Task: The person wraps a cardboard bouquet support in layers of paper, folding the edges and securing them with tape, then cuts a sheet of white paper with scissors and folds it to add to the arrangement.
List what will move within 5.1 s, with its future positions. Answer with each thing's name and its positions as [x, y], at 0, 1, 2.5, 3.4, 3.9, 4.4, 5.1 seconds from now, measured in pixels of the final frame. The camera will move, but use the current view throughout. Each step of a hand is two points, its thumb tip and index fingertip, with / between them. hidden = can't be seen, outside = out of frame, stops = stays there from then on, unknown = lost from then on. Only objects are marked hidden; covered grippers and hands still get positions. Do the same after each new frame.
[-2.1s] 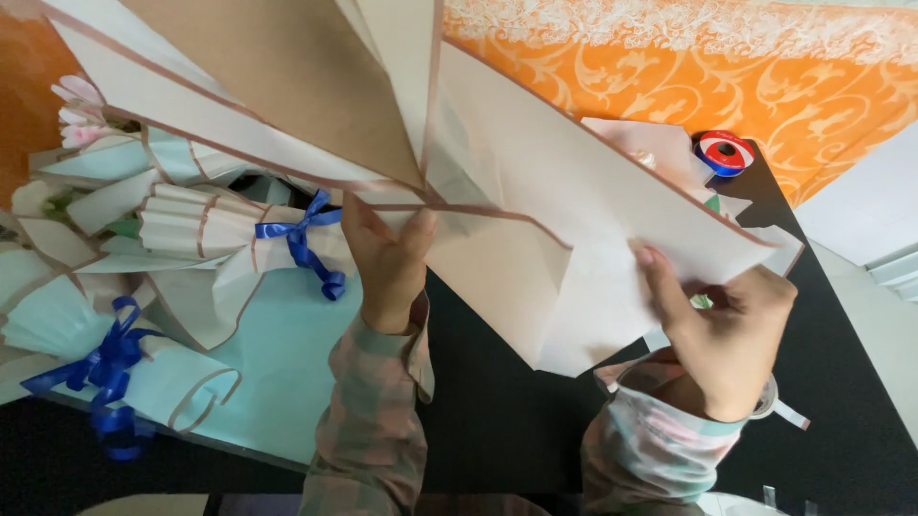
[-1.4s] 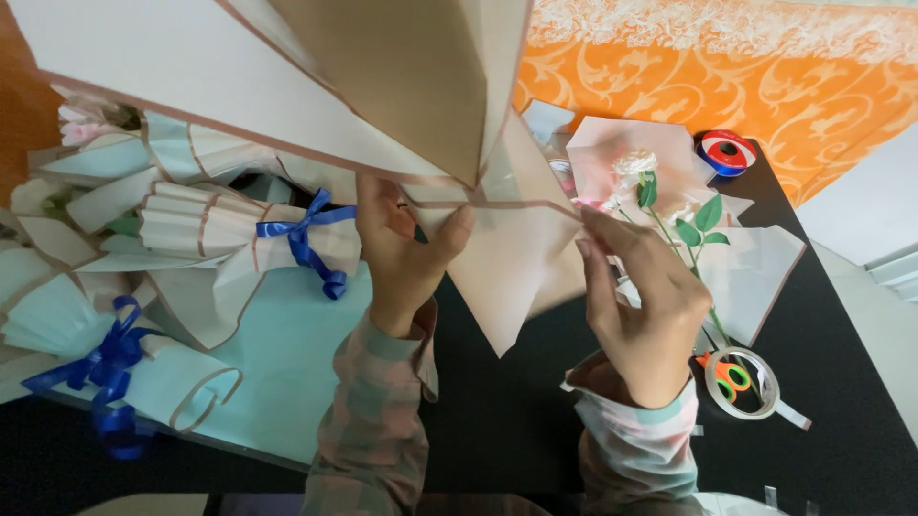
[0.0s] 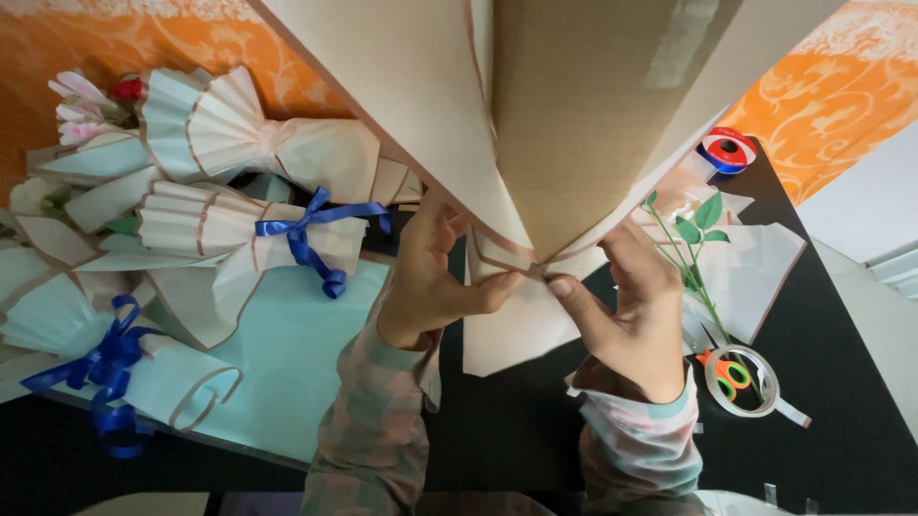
paper-wrapped cardboard bouquet support: [552, 158] [545, 165] [592, 160] [594, 160] [589, 160] [585, 160] [592, 162]
left hand: [515, 276]/[493, 190] [511, 275]/[504, 234] [553, 271]/[508, 169] [549, 275]/[516, 189] [552, 275]/[511, 184] [556, 276]/[513, 179] [551, 268]/[523, 181]
right hand: [555, 271]/[563, 229] [533, 332]/[567, 211] [570, 270]/[609, 191] [575, 273]/[587, 225] [575, 270]/[583, 227] [581, 265]/[584, 224] [587, 259]/[588, 224]

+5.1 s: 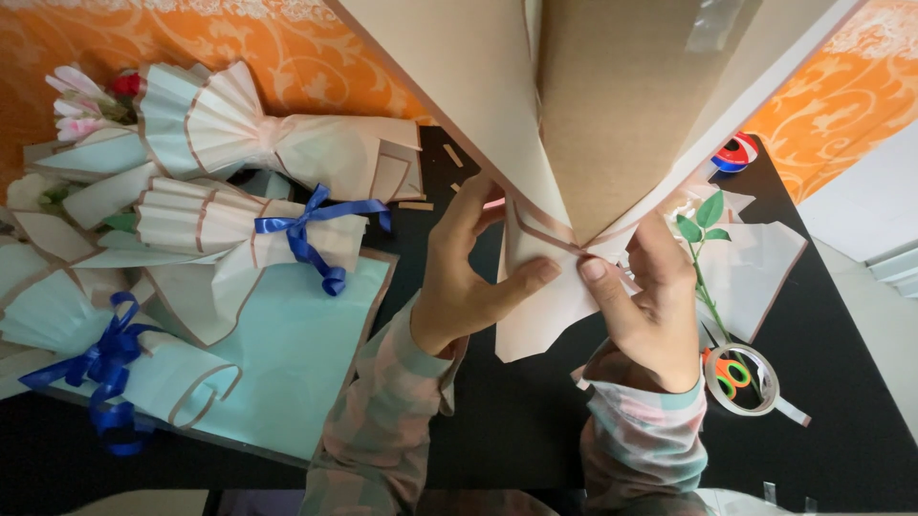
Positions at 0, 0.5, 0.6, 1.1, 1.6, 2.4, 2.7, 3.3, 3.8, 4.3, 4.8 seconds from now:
paper-wrapped cardboard bouquet support: [595, 158] [571, 159] [563, 159] [560, 160] [543, 160] [521, 166] [516, 166] [532, 172] [498, 181] [492, 166] [484, 150]
left hand: [554, 265]/[525, 177] [535, 259]/[493, 167] [527, 257]/[492, 166] [528, 280]/[493, 172] [554, 289]/[500, 164] [533, 294]/[488, 173] [530, 290]/[492, 178] [537, 290]/[483, 172] [511, 321]/[486, 191] [511, 301]/[471, 165] [500, 250]/[433, 156]
right hand: [590, 256]/[590, 220] [589, 270]/[593, 189] [588, 275]/[609, 186] [594, 289]/[601, 191] [579, 298]/[601, 196] [569, 281]/[606, 197] [567, 278]/[598, 196] [595, 244]/[630, 193] [618, 197]/[609, 173] [606, 215]/[604, 207] [616, 231]/[665, 246]

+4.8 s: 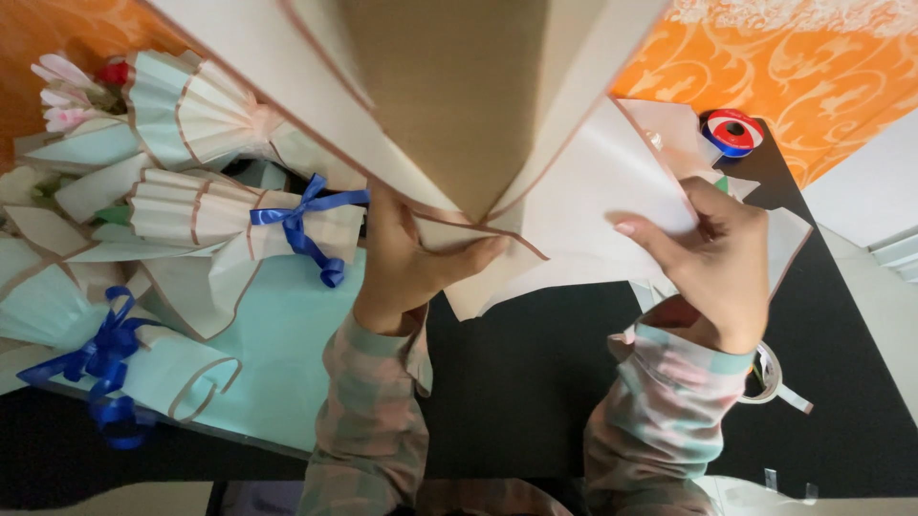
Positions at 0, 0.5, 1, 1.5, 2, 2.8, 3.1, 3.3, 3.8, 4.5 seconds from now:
paper-wrapped cardboard bouquet support: [480, 136] [431, 161] [448, 124] [416, 118] [370, 120] [384, 113] [382, 113] [389, 112] [386, 111] [393, 119]
left hand: [497, 239]/[427, 143] [461, 287]/[433, 238] [476, 221]/[408, 126] [459, 196]/[409, 137] [434, 194]/[379, 122] [478, 196]/[390, 124] [491, 192]/[404, 120] [493, 195]/[397, 120] [493, 198]/[395, 120] [499, 197]/[412, 127]
right hand: [617, 218]/[667, 234] [641, 198]/[666, 201] [666, 188]/[691, 194] [643, 232]/[667, 196] [665, 177]/[681, 184] [584, 276]/[583, 279] [550, 291]/[560, 306] [557, 294]/[562, 309] [550, 309]/[556, 321] [550, 303]/[551, 315]

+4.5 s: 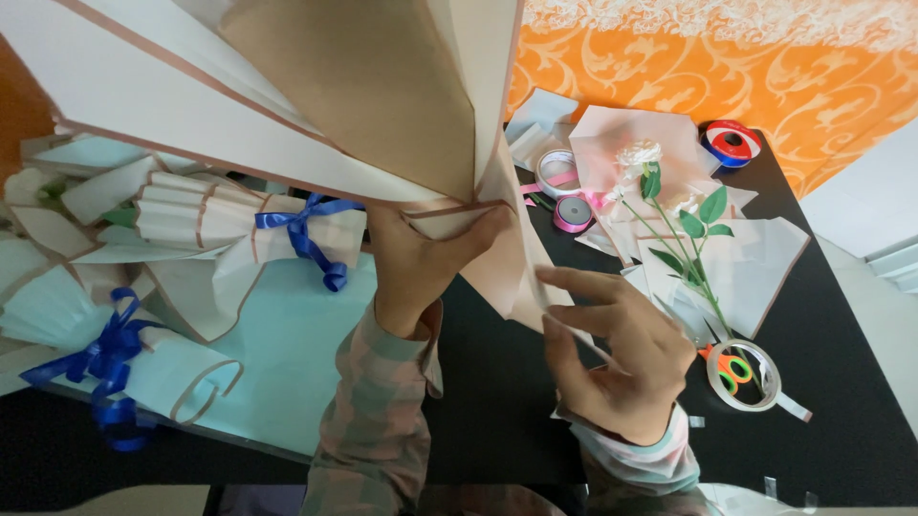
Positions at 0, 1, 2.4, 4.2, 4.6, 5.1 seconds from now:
paper-wrapped cardboard bouquet support: [402, 129] [402, 139] [403, 152] [396, 152] [378, 146] [398, 152]
left hand: [503, 206]/[419, 137] [505, 215]/[424, 156] [525, 221]/[430, 161] [511, 206]/[423, 157] [485, 195]/[423, 179] [507, 206]/[423, 173]
right hand: [553, 310]/[555, 322] [617, 289]/[619, 304] [621, 259]/[561, 230] [566, 266]/[519, 241] [525, 289]/[507, 266] [492, 328]/[473, 299]

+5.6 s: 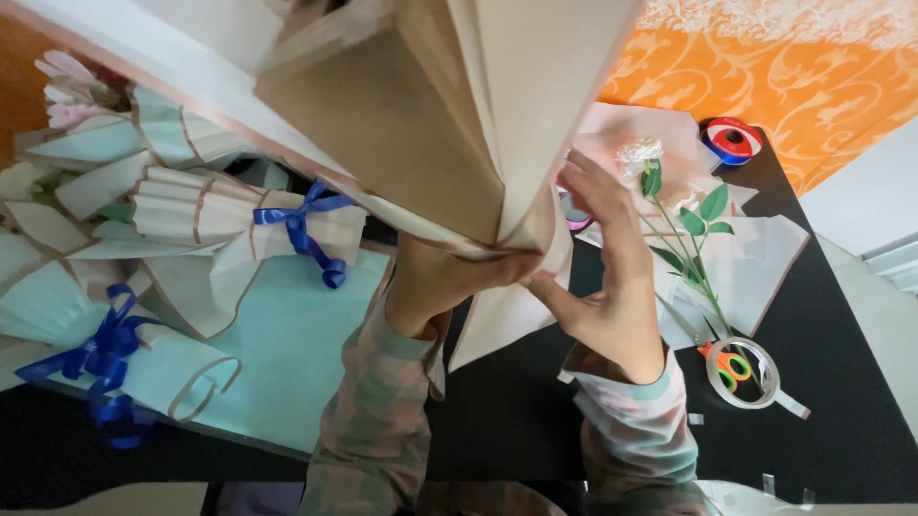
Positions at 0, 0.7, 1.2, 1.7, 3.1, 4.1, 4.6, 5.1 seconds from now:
paper-wrapped cardboard bouquet support: [452, 158] [574, 165] [631, 150] [640, 145] [651, 146] [672, 133] [702, 130] [693, 138]
left hand: [532, 253]/[503, 193] [509, 303]/[548, 196] [557, 243]/[523, 144] [564, 238]/[543, 147] [556, 238]/[569, 195] [591, 265]/[602, 240] [610, 282]/[591, 227] [546, 215]/[551, 219]
right hand: [523, 263]/[568, 175] [519, 277]/[522, 231] [573, 254]/[570, 180] [586, 230]/[568, 182] [643, 233]/[616, 162] [621, 192]/[685, 132] [639, 176]/[729, 152] [660, 197]/[712, 145]

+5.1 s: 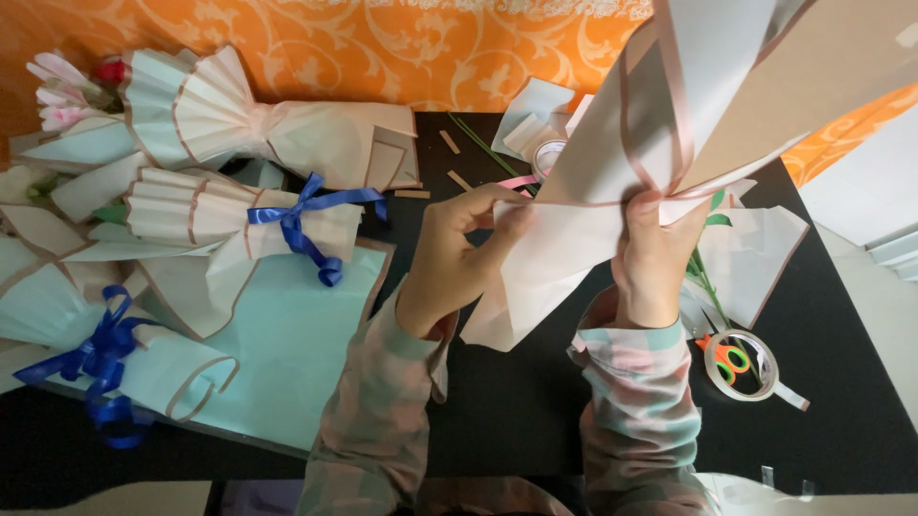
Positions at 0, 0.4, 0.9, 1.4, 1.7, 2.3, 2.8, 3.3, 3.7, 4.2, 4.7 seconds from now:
paper-wrapped cardboard bouquet support: [681, 129] [666, 134] [658, 147] [643, 125] [624, 110] [682, 156] [706, 154] [698, 148] [656, 133] [583, 124] [531, 119]
left hand: [534, 210]/[540, 214] [549, 232]/[544, 208] [585, 257]/[561, 170] [589, 241]/[564, 182] [580, 228]/[556, 180] [641, 359]/[644, 300] [603, 287]/[602, 228] [603, 285]/[606, 231] [614, 282]/[606, 213] [578, 245]/[536, 160] [521, 214]/[438, 117]
right hand: [651, 189]/[703, 135] [644, 213]/[670, 128] [628, 203]/[646, 124] [606, 196]/[617, 126] [603, 196]/[610, 130] [617, 203]/[612, 143] [612, 250]/[601, 195] [627, 285]/[607, 227] [619, 281]/[594, 220] [571, 231]/[536, 160] [543, 235]/[529, 171]

